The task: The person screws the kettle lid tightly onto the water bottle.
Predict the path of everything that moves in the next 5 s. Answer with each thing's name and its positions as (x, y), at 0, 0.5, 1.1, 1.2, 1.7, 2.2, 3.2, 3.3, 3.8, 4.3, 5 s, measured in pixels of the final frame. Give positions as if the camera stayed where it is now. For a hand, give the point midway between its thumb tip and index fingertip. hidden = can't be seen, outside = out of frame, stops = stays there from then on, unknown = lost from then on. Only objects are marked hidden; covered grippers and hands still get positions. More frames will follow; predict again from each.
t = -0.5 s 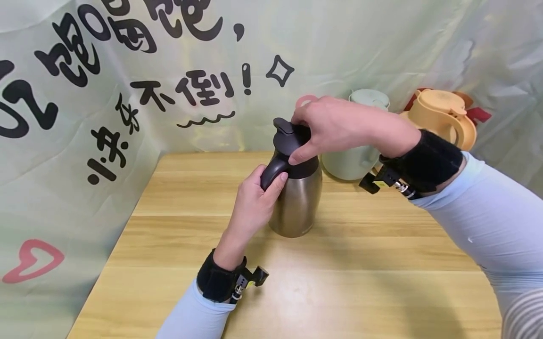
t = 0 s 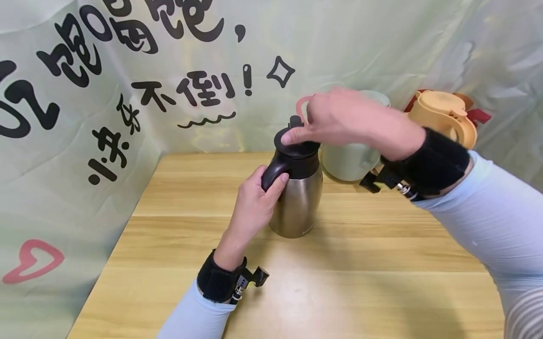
right hand: (298, 135) (300, 145) (301, 146) (302, 147) (308, 147) (303, 148) (301, 143) (299, 140) (300, 155) (299, 142) (297, 151)

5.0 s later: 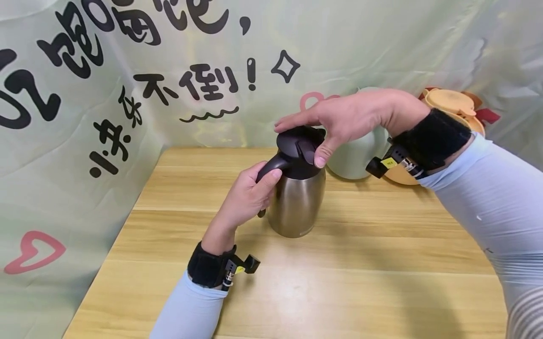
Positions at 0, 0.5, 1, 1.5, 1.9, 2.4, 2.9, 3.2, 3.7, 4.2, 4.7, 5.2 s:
left hand: (283, 178) (284, 176) (286, 174) (287, 173) (287, 174) (290, 174) (294, 175) (291, 175) (291, 174) (286, 172) (278, 181) (276, 200)
right hand: (301, 148) (300, 149) (299, 149) (297, 150) (294, 148) (290, 144) (293, 139) (290, 138) (295, 137) (315, 151) (327, 171) (329, 190)

